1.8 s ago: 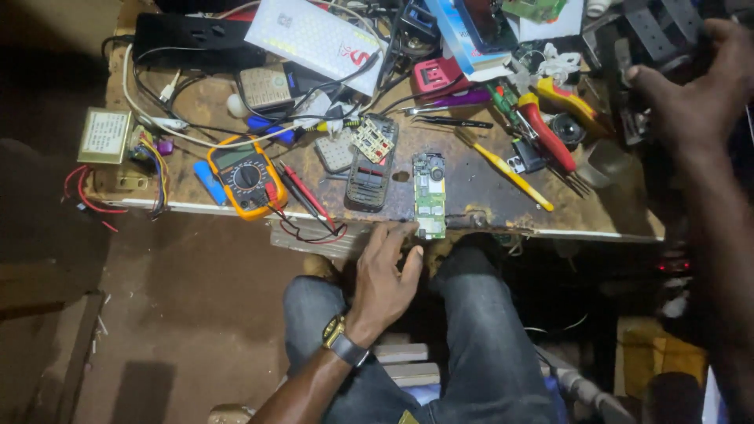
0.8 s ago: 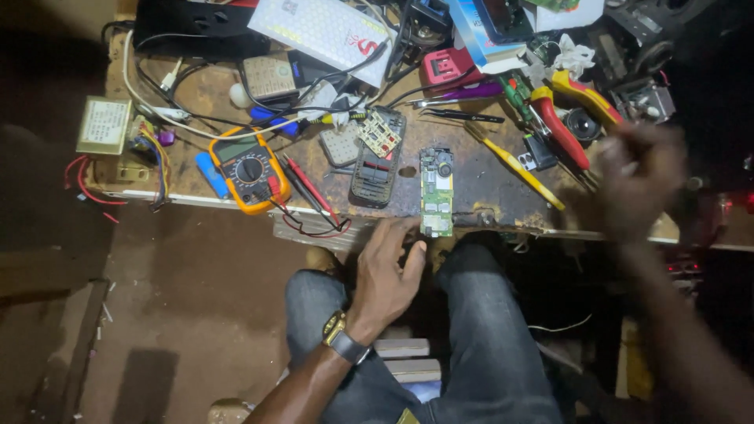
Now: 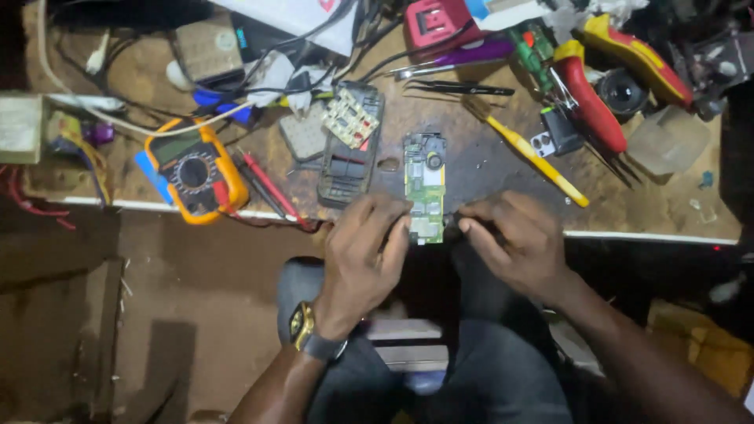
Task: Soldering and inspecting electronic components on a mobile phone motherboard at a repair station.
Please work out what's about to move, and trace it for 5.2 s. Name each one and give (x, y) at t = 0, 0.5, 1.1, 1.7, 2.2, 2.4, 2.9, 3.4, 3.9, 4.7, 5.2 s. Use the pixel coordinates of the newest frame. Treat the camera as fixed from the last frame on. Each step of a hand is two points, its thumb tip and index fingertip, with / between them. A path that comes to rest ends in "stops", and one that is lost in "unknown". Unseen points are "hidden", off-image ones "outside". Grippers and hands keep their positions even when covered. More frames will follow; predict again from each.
left hand: (409, 217)/(413, 206) (414, 232)/(414, 215) (407, 229)/(415, 212) (405, 225)/(413, 219) (407, 225)/(411, 219) (405, 223)/(409, 220) (400, 227)/(413, 223) (369, 243)/(386, 269) (377, 251)/(377, 262) (383, 232)/(413, 214) (394, 233)/(417, 222)
right hand: (463, 220)/(461, 210) (454, 228)/(453, 208) (450, 234)/(448, 210) (454, 237)/(449, 209) (450, 236)/(447, 209) (449, 236)/(448, 208) (448, 234)/(448, 208) (449, 237)/(450, 211) (460, 229)/(451, 210) (451, 230)/(444, 209) (453, 232)/(446, 208)

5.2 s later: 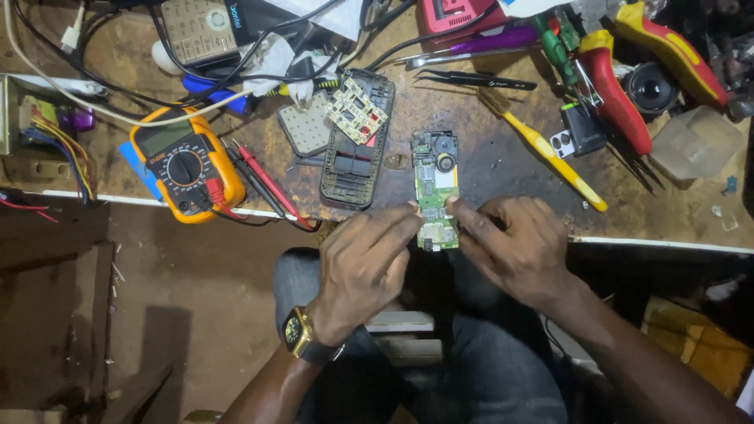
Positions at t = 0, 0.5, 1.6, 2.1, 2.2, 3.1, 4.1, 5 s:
green phone motherboard with screen: (436, 191) (436, 192) (443, 199) (439, 198) (441, 201) (468, 223) (469, 236) (463, 242)
left hand: (402, 234)/(428, 224) (409, 228)/(421, 201) (415, 212)/(428, 192) (417, 209)/(427, 189) (420, 212)/(429, 192) (432, 237)/(437, 222) (432, 258)/(449, 242) (433, 268)/(451, 252)
right hand: (463, 232)/(457, 207) (462, 233)/(458, 203) (467, 236)/(466, 204) (469, 207)/(454, 177) (470, 205)/(452, 179) (462, 238)/(478, 233) (476, 257)/(492, 251) (478, 259)/(479, 268)

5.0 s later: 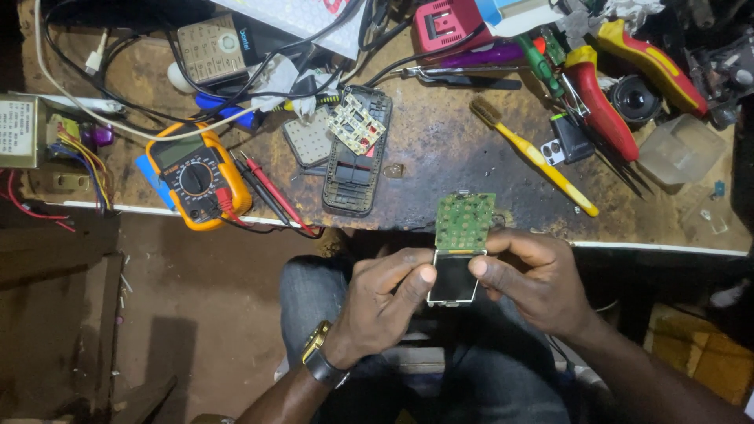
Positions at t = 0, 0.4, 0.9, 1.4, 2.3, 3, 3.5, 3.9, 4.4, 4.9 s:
green phone motherboard with screen: (459, 249) (460, 249) (457, 250) (457, 251) (448, 259) (451, 277) (457, 282) (449, 281) stops
left hand: (429, 272)/(447, 258) (431, 273)/(449, 256) (430, 273)/(448, 257) (429, 276)/(447, 259) (427, 267)/(427, 280) (445, 273)/(452, 285) (448, 275)/(442, 298) (437, 270)/(421, 297) (433, 269)/(431, 292) (435, 271)/(420, 297)
right hand: (473, 264)/(475, 273) (472, 265)/(475, 275) (473, 263)/(473, 273) (472, 265)/(476, 277) (463, 274)/(468, 282) (482, 242)/(481, 223) (514, 217)/(518, 243) (496, 230)/(479, 238) (494, 232)/(477, 256) (487, 243)/(483, 267)

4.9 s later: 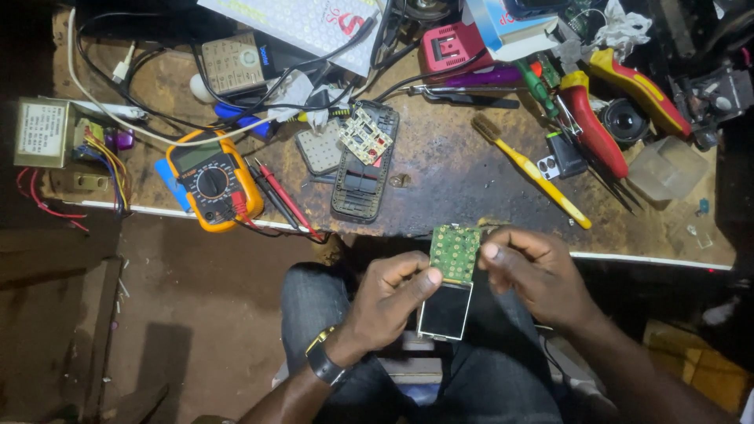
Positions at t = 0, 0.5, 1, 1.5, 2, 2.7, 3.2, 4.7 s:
left hand: (438, 272)/(423, 297) (437, 271)/(421, 297) (436, 271)/(435, 294) (430, 266)/(440, 292) (432, 268)/(435, 282) (418, 254)/(424, 268) (429, 263)/(439, 269) (429, 264)/(436, 273)
right hand: (487, 248)/(483, 271) (498, 235)/(481, 263) (475, 256)/(473, 278) (470, 260)/(475, 285) (471, 264)/(471, 284) (477, 256)/(478, 279) (473, 255)/(475, 283) (473, 255)/(469, 261)

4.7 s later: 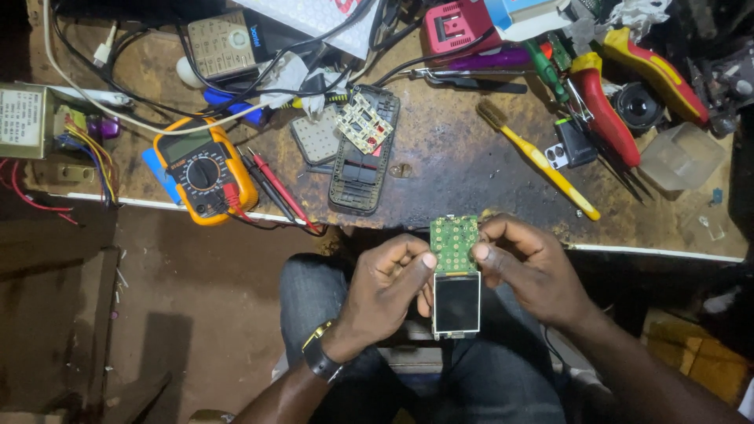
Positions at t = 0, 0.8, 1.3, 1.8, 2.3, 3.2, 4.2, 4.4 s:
green phone motherboard with screen: (456, 276) (458, 279) (462, 283) (457, 278) (453, 281) (443, 285) (443, 281) (445, 280)
left hand: (431, 258)/(438, 268) (437, 265)/(442, 273) (441, 267)/(446, 277) (431, 261)/(441, 268) (435, 260)/(432, 267) (419, 263)/(419, 269) (414, 261)/(420, 265) (414, 257)/(422, 265)
right hand: (476, 249)/(473, 255) (476, 252)/(477, 248) (475, 252)/(475, 250) (474, 258)/(473, 260) (467, 271)/(465, 270) (458, 280)/(466, 280) (459, 277)/(460, 276) (463, 274)/(463, 269)

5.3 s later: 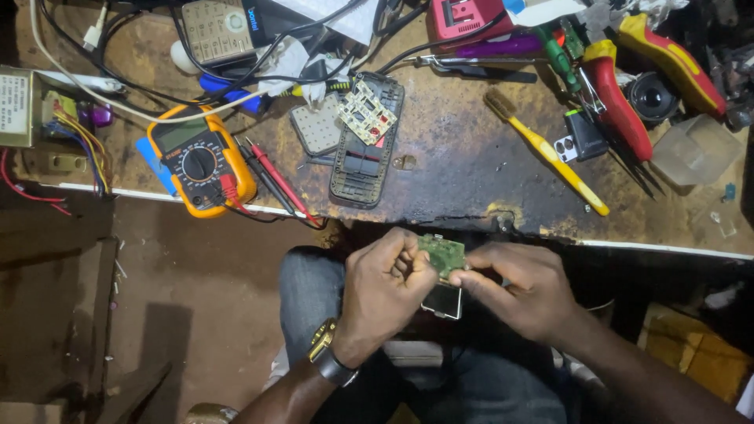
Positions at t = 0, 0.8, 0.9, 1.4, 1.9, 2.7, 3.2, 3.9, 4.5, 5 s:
green phone motherboard with screen: (443, 277) (451, 269) (453, 267) (445, 273) (443, 273) (444, 272) (454, 264) (453, 262) (443, 269) (455, 261)
left hand: (420, 258)/(413, 265) (414, 245)/(427, 246) (418, 250)/(428, 247) (423, 252)/(419, 254) (420, 252)/(415, 258) (422, 253)/(419, 255) (411, 253)/(423, 246) (428, 253)/(430, 260) (420, 262)/(418, 268) (419, 254)/(426, 256)
right hand: (456, 271)/(456, 265) (466, 254)/(455, 232) (467, 251)/(457, 234) (458, 267)/(451, 257) (458, 265)/(454, 252) (460, 267)/(455, 254) (472, 257)/(470, 249) (473, 255)/(469, 243) (461, 266)/(455, 256) (474, 251)/(474, 248)

